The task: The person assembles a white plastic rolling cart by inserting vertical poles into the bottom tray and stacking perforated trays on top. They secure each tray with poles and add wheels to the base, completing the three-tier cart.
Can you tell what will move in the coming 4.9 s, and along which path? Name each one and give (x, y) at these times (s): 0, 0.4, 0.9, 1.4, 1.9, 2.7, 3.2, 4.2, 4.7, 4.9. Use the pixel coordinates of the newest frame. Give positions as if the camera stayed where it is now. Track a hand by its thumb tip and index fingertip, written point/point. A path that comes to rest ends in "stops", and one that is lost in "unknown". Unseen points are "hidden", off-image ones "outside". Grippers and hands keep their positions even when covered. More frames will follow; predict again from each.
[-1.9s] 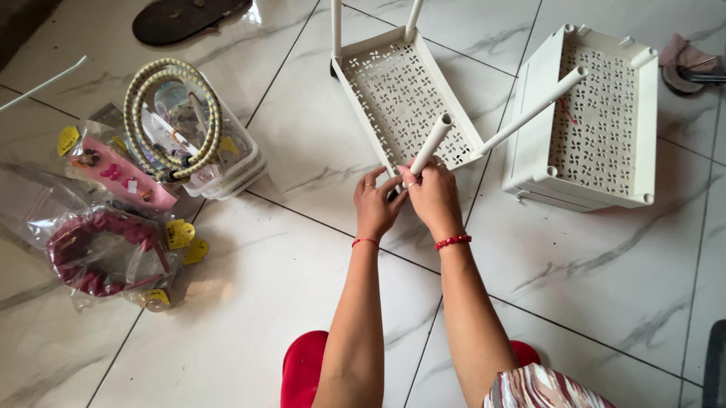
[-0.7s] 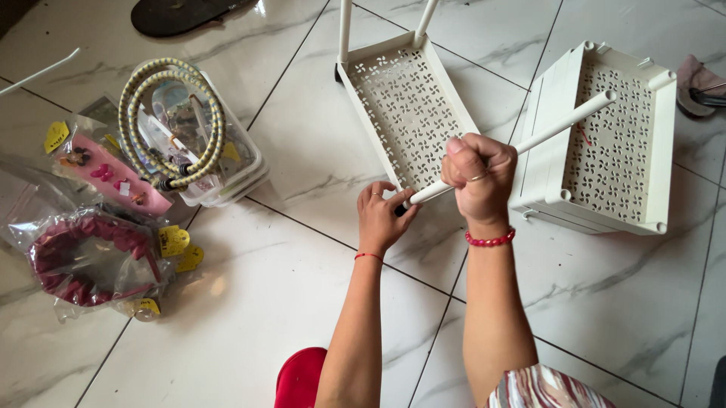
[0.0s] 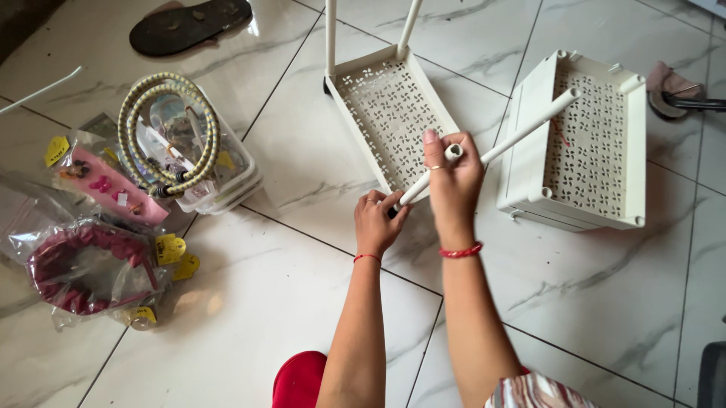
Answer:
white plastic pole: (425, 179) (428, 183) (429, 180) (428, 177) (430, 179) (465, 173) (513, 156) (534, 129) stops
white perforated base tray with wheels: (397, 122) (397, 123) (387, 123) (385, 124) (384, 128) (398, 125) (403, 122) (402, 127) (409, 128) (410, 131)
left hand: (410, 207)/(402, 196) (408, 209)/(402, 196) (409, 207)/(402, 195) (411, 208)/(402, 196) (401, 214)/(399, 202) (387, 177)/(386, 157) (420, 173)/(414, 166) (434, 169)/(430, 170) (434, 180)/(430, 153) (440, 184)/(432, 157)
right hand: (432, 135)/(438, 154) (441, 125)/(429, 163) (429, 136)/(442, 173) (431, 164)/(454, 175) (403, 184)/(411, 187) (422, 202)/(429, 191) (462, 190)/(471, 168) (480, 192)/(483, 181) stops

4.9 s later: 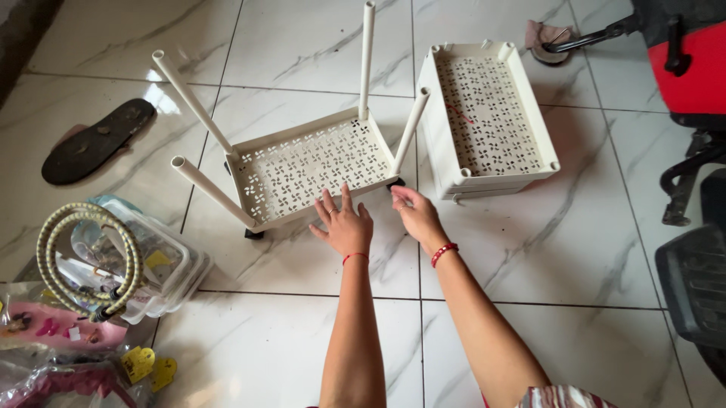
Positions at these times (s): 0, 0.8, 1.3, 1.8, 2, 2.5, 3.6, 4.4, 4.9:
white perforated tray with red string: (489, 113) (489, 113) (476, 111) (475, 114) (479, 117) (485, 104) (524, 89) (558, 75) (541, 49)
left hand: (361, 208)/(345, 186) (447, 199)/(442, 191) (455, 197)/(435, 177) (454, 184)/(442, 183) (461, 181)/(443, 185) (476, 157)/(452, 159) (529, 135)/(513, 129) (507, 115)/(507, 118) (454, 175)/(455, 128)
right hand: (396, 199)/(393, 189) (448, 168)/(447, 163) (503, 137)/(515, 126) (531, 151)/(530, 151) (540, 150)/(533, 149) (541, 146)/(530, 142) (600, 117)/(568, 114) (629, 107)/(600, 101) (592, 103)/(568, 91)

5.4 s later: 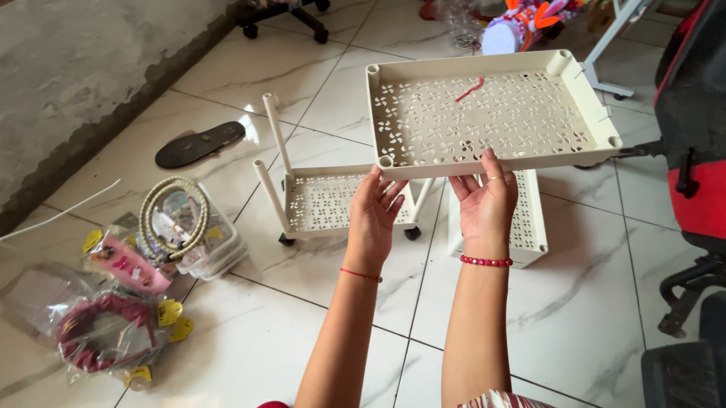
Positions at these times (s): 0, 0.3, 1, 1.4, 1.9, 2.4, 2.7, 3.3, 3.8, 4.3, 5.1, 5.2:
white perforated tray with red string: (485, 116) (437, 118) (358, 102) (310, 109) (296, 119) (316, 102) (347, 114) (346, 136) (354, 128) (315, 109) (307, 118) (313, 118)
left hand: (372, 173)/(386, 166) (336, 169)/(350, 170) (299, 171)/(289, 165) (263, 179)/(254, 175) (281, 176)/(265, 178) (342, 163)/(315, 166) (364, 170)/(347, 150) (391, 174)/(393, 144) (390, 177)/(359, 142) (344, 165)/(315, 155) (291, 154)/(282, 153) (289, 158)/(281, 155)
right hand: (490, 154)/(488, 153) (453, 153)/(451, 148) (371, 155)/(376, 146) (382, 148)/(385, 151) (322, 186)/(334, 161) (341, 192)/(353, 172) (376, 185)/(372, 173) (400, 184)/(382, 165) (396, 183)/(381, 165) (347, 192)/(350, 164) (381, 156)/(361, 157) (383, 148)/(358, 155)

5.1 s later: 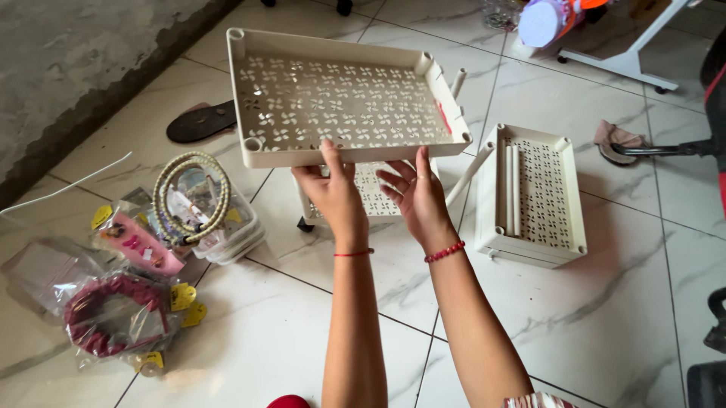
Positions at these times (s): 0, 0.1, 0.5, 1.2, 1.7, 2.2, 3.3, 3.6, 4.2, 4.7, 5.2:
white plastic pole: (468, 176) (468, 176) (468, 176) (468, 176) (468, 176) (468, 176) (466, 177) (464, 178) (461, 179) (442, 171) (442, 171)
white perforated tray with red string: (344, 102) (351, 103) (379, 93) (383, 97) (381, 97) (381, 97) (380, 99) stops
left hand: (326, 144)/(314, 141) (323, 148)/(312, 143) (333, 139)/(330, 138) (339, 130)/(333, 127) (338, 128)/(333, 128) (336, 132)/(328, 128) (333, 132)/(333, 135) (332, 133)/(335, 136) (334, 133)/(334, 138) (337, 135)/(329, 132) (351, 138)/(340, 126)
right hand: (425, 149)/(398, 149) (429, 141)/(396, 146) (439, 127)/(419, 136) (437, 131)/(421, 139) (437, 129)/(423, 139) (434, 131)/(418, 140) (485, 151)/(479, 140) (482, 154)/(479, 141) (478, 157)/(477, 143) (461, 145)/(457, 109) (286, 147)/(274, 122)

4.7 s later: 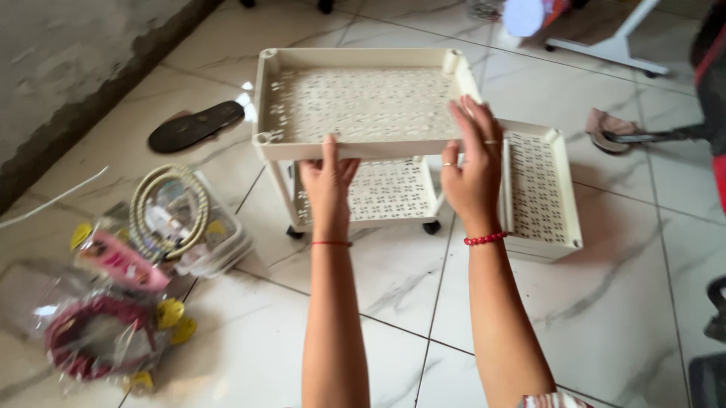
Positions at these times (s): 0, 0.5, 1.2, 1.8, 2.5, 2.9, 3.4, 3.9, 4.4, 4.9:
white perforated tray with red string: (365, 102) (367, 102) (345, 103) (327, 97) (336, 95) (361, 94) (364, 93) (366, 93) (374, 93) (375, 92)
left hand: (329, 138)/(321, 135) (343, 141)/(332, 129) (272, 153)/(293, 150) (277, 154)/(293, 151) (264, 119)/(262, 93) (266, 101)/(281, 96) (264, 106)/(280, 96) (266, 109)/(282, 97) (271, 115)/(282, 100) (271, 114)/(281, 102)
right hand: (458, 145)/(452, 108) (275, 154)/(262, 128) (290, 146)/(257, 129) (288, 151)/(253, 130) (282, 148)/(268, 129) (298, 128)/(272, 118) (253, 33)/(274, 84) outside/(266, 48) (233, 56)/(259, 101) (216, 37)/(248, 90)

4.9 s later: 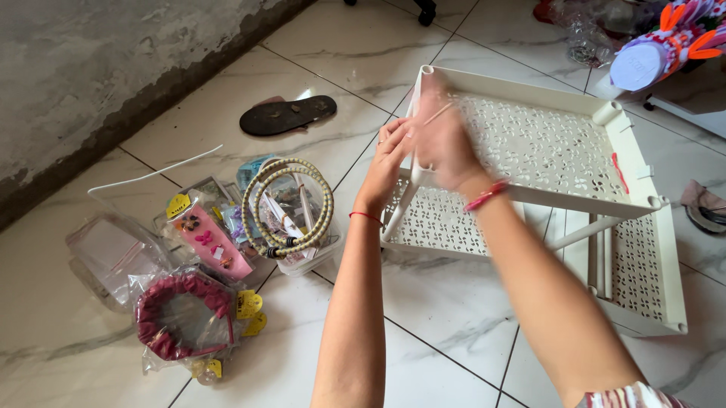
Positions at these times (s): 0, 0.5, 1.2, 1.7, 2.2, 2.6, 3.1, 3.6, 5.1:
white plastic pole: (582, 233) (582, 233) (582, 233) (582, 233) (587, 263) (572, 263) (543, 268) (523, 270) (528, 269)
white perforated base tray with wheels: (449, 220) (449, 220) (449, 220) (449, 220) (459, 229) (454, 222) (442, 216) (450, 220) (475, 219)
white perforated tray with red string: (529, 142) (532, 143) (518, 148) (516, 152) (517, 146) (505, 141) (495, 136) (509, 136) (502, 132)
left hand: (409, 139)/(418, 128) (416, 144)/(421, 123) (523, 192)/(533, 173) (540, 206)/(547, 196) (521, 197)/(524, 192) (483, 185)/(498, 147) (512, 183)/(444, 164) (502, 177)/(452, 152) (495, 177)/(446, 148)
right hand: (437, 68)/(441, 123) (450, 87)/(449, 136) (564, 150)/(554, 193) (633, 202)/(625, 194) (594, 238)/(609, 208) (570, 236)/(596, 209) (542, 234)/(566, 211) (526, 234)/(554, 216) (595, 143)/(578, 191)

